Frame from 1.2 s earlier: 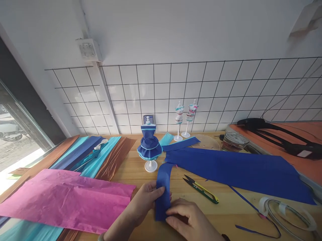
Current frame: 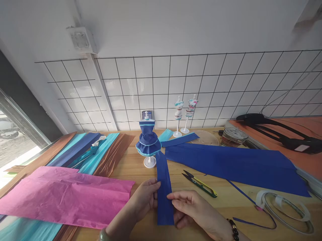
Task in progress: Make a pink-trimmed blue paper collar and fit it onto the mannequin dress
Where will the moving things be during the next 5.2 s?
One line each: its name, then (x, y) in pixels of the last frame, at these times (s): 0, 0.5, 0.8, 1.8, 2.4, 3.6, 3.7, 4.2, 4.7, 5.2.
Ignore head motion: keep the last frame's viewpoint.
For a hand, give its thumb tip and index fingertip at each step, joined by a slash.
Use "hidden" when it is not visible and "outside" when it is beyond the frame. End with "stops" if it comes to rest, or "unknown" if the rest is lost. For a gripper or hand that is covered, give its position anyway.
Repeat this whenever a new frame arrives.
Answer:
blue paper strip: (165, 189) (167, 180) (167, 176) (165, 169) (165, 170) (166, 169) (165, 170) (166, 171) stops
left hand: (165, 181)/(167, 186) (177, 200)/(174, 197) (176, 212)/(175, 197) (167, 182)/(167, 188) (171, 185)/(168, 189) (170, 191)/(168, 185) (171, 188)/(168, 188) (169, 182)/(167, 189) (170, 185)/(165, 191) (171, 186)/(166, 192)
right hand: (172, 198)/(166, 196) (177, 190)/(172, 188) (181, 185)/(173, 181) (179, 187)/(175, 188) (177, 186)/(175, 190) (179, 187)/(176, 185) (180, 186)/(176, 186) (179, 188)/(177, 190) (178, 189)/(179, 193) (177, 190)/(179, 194)

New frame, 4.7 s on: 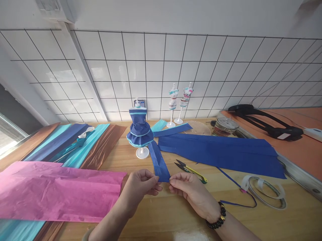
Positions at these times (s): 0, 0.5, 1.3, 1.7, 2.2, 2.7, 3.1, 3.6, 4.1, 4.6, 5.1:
left hand: (162, 176)/(156, 182) (162, 177)/(157, 183) (160, 177)/(156, 177) (160, 175)/(160, 175) (166, 177)/(160, 171) (166, 183)/(160, 171) (167, 183)/(162, 174) (169, 186)/(165, 175) (164, 183)/(164, 179) stops
right hand: (170, 180)/(170, 183) (169, 180)/(171, 184) (169, 180)/(175, 180) (170, 180)/(172, 181) (169, 181)/(168, 179) (168, 182)/(167, 181) (168, 184)/(167, 181) (169, 183)/(168, 179) (171, 182)/(166, 176) (171, 181)/(165, 180) (171, 182)/(166, 182)

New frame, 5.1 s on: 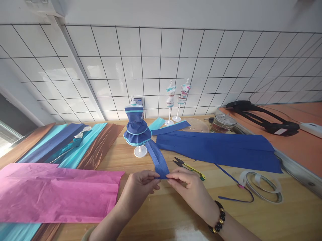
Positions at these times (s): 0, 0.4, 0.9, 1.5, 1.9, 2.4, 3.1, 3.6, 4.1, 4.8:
left hand: (161, 180)/(161, 178) (161, 181)/(161, 176) (160, 181)/(161, 176) (159, 180)/(160, 179) (160, 179)/(161, 177) (163, 181)/(162, 173) (162, 179)/(163, 178) (162, 179)/(161, 178) (162, 180)/(159, 181) (162, 183)/(160, 185)

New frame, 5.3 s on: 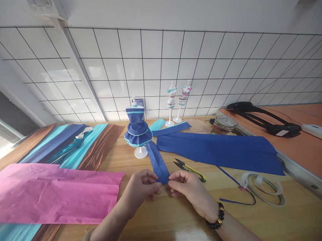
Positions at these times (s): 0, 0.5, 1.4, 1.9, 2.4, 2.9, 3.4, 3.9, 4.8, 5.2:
left hand: (164, 184)/(158, 181) (165, 183)/(160, 179) (166, 185)/(161, 179) (162, 182)/(162, 178) (160, 181)/(161, 180) (159, 181)/(162, 182) (160, 182)/(162, 181) (161, 181)/(159, 178) (162, 181)/(161, 183) (161, 180)/(158, 172)
right hand: (167, 181)/(169, 180) (168, 180)/(170, 177) (167, 184)/(164, 177) (169, 181)/(164, 175) (170, 180)/(164, 179) (170, 181)/(166, 180) (169, 180)/(167, 180) (168, 180)/(168, 177) (167, 179)/(168, 180) (167, 180)/(168, 177)

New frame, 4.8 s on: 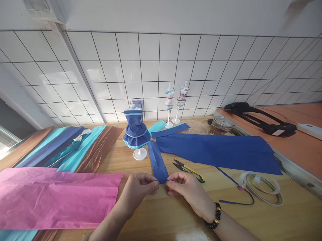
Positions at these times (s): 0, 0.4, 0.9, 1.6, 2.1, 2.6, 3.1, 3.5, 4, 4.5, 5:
left hand: (161, 182)/(160, 185) (160, 182)/(157, 173) (162, 181)/(159, 171) (161, 178)/(161, 172) (164, 187)/(162, 176) (160, 184)/(162, 179) (158, 183)/(160, 183) (160, 183)/(160, 182) stops
right hand: (166, 181)/(167, 181) (166, 182)/(167, 178) (166, 181)/(167, 178) (169, 182)/(163, 186) (168, 183)/(162, 177) (168, 182)/(162, 180) (169, 182)/(164, 182) (167, 182)/(167, 182) stops

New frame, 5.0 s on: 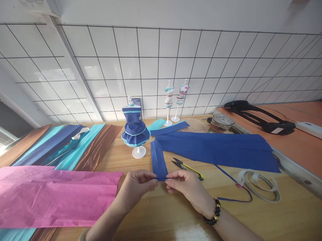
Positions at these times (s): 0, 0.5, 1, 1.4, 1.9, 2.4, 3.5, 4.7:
left hand: (159, 181)/(158, 179) (159, 181)/(156, 168) (160, 182)/(157, 169) (162, 184)/(161, 170) (161, 183)/(158, 177) (157, 182)/(158, 178) (160, 182)/(158, 179) (159, 180)/(155, 167)

